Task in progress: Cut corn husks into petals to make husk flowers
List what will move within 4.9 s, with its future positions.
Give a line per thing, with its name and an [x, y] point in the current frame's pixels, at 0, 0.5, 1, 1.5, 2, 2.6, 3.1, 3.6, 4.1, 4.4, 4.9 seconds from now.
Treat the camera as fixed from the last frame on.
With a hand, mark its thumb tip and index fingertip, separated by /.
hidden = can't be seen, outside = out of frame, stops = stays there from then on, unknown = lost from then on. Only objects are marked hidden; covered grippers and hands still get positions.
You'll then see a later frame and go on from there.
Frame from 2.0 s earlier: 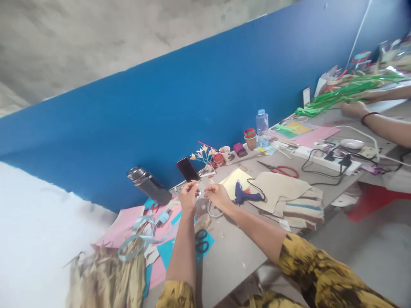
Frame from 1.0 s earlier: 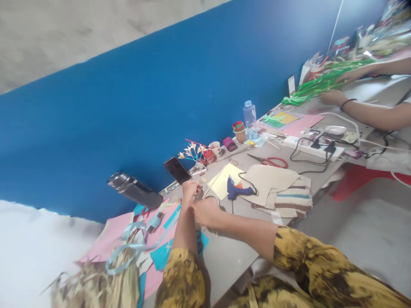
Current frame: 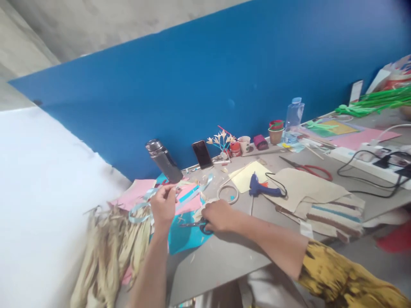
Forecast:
black-handled scissors: [198, 224] [199, 208] [200, 191] [211, 175] [213, 177] [210, 180] [208, 183] [203, 207] [198, 222] [202, 226] [202, 226]
wide pale corn husk piece: [209, 207] [209, 207] [209, 207] [209, 207] [215, 206] [212, 206] [198, 193] [181, 196] [189, 197] [198, 201] [203, 204]
left hand: [173, 190]/[176, 189] [168, 198]/[174, 194] [185, 193]/[189, 193] [191, 199]/[193, 196] [210, 207]/[209, 205] [207, 210]/[205, 210] [198, 197]/[192, 199] [175, 190]/[175, 192] [183, 192]/[183, 194] [194, 195]/[194, 194] [200, 199]/[205, 196]
right hand: [206, 227]/[207, 218] [206, 214]/[209, 212] [198, 195]/[202, 199] [211, 176]/[210, 179] [214, 172]/[211, 180] [209, 180]/[213, 189] [206, 189]/[213, 192] [212, 213]/[214, 208] [213, 224]/[211, 220] [203, 193]/[204, 195] [205, 196]/[206, 199]

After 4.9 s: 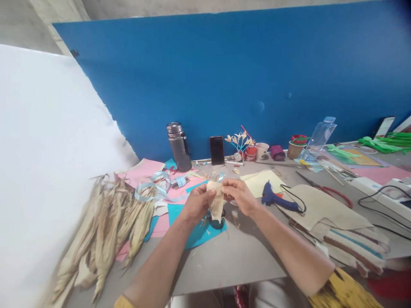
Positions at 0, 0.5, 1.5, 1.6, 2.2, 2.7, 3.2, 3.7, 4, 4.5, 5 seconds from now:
wide pale corn husk piece: [216, 198] [221, 205] [222, 196] [225, 194] [214, 194] [223, 190] [221, 194] [220, 192] [218, 187] [217, 194] [214, 194]
left hand: [219, 191]/[221, 190] [221, 192]/[217, 195] [223, 193]/[217, 195] [220, 193]/[215, 195] [220, 193]/[213, 193] [224, 200]/[217, 197] [217, 201]/[217, 204] [219, 196]/[216, 199] [215, 190]/[217, 190] [216, 192]/[216, 196] [212, 192]/[211, 191]
right hand: [221, 190]/[222, 194] [221, 193]/[224, 197] [223, 182]/[227, 189] [227, 178]/[230, 186] [222, 180]/[222, 187] [225, 178]/[229, 187] [220, 194]/[225, 195] [220, 190]/[227, 193] [220, 185]/[227, 191] [223, 195]/[230, 194] [226, 184]/[223, 187]

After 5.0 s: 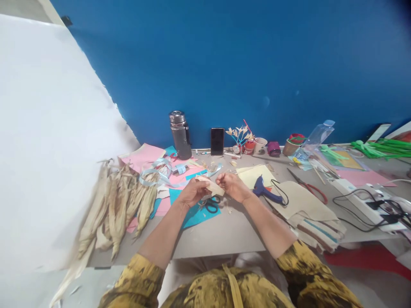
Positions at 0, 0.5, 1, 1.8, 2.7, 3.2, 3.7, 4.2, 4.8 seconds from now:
wide pale corn husk piece: [212, 185] [215, 185] [211, 181] [212, 177] [213, 177] [208, 175] [205, 174] stops
left hand: [210, 183]/[209, 182] [212, 182]/[211, 182] [214, 181]/[214, 182] [220, 187]/[219, 187] [217, 184]/[218, 183] [212, 180]/[209, 180] stops
right hand: [224, 177]/[220, 179] [223, 186]/[226, 185] [216, 182]/[219, 185] [216, 180]/[219, 186] [216, 179]/[217, 186] [238, 164]/[236, 167] [233, 165]/[237, 163] [233, 163]/[233, 162] [226, 162]/[227, 164]

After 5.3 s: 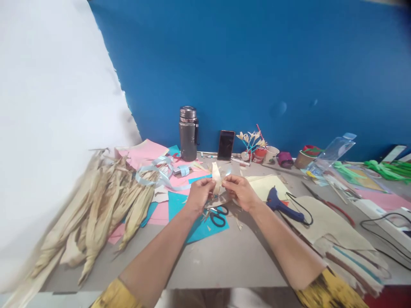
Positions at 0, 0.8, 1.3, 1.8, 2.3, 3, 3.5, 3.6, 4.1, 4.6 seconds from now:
wide pale corn husk piece: [216, 178] [224, 189] [222, 191] [224, 182] [224, 181] [222, 180] [225, 177] [224, 178] [223, 176] [223, 173]
left hand: [219, 182]/[216, 187] [227, 192]/[224, 186] [225, 194]/[223, 187] [222, 189]/[219, 185] [229, 195]/[225, 190] [226, 192]/[223, 185] [227, 186]/[221, 190] stops
right hand: [222, 183]/[225, 185] [232, 190]/[222, 179] [232, 188]/[223, 185] [228, 191]/[229, 193] [226, 193]/[232, 197] [223, 185]/[229, 191] [225, 183]/[231, 188] [224, 183]/[231, 189] [226, 179]/[229, 188] [224, 184]/[230, 190]

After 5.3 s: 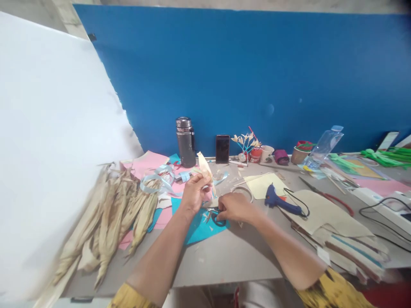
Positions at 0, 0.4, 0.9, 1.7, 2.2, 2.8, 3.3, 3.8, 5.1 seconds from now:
black-handled scissors: [216, 215] [214, 203] [215, 182] [212, 189] [211, 191] [215, 191] [230, 177] [236, 173] [218, 188]
wide pale corn husk piece: [205, 169] [198, 163] [193, 162] [197, 163] [196, 162] [197, 166] [216, 171] [225, 173] [199, 166]
left hand: [211, 178]/[207, 180] [205, 174]/[202, 177] [200, 173]/[198, 176] [204, 175]/[201, 178] [203, 176]/[200, 180] [196, 178]/[193, 180] [212, 185]/[210, 186] [222, 187]/[216, 189] [195, 170]/[192, 172]
right hand: [219, 218]/[223, 213] [219, 208]/[219, 212] [222, 187]/[216, 193] [213, 196]/[216, 205] [213, 199]/[218, 207] [222, 194]/[215, 207] [222, 187]/[216, 182] [222, 183]/[223, 180] [219, 197]/[221, 205]

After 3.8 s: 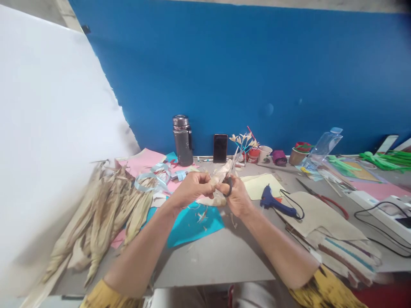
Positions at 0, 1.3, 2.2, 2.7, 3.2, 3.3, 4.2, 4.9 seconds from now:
black-handled scissors: [230, 175] [213, 190] [214, 194] stops
wide pale corn husk piece: [220, 174] [194, 166] [200, 172] [199, 173] [200, 176] stops
left hand: [217, 188]/[211, 191] [189, 170]/[187, 172] [191, 175]/[190, 175] [189, 177]/[189, 176] [192, 177]/[193, 177] [192, 177]/[193, 177] [192, 177]/[190, 179] [195, 177]/[191, 181]
right hand: [216, 185]/[218, 181] [213, 199]/[216, 206] [213, 202]/[218, 209] stops

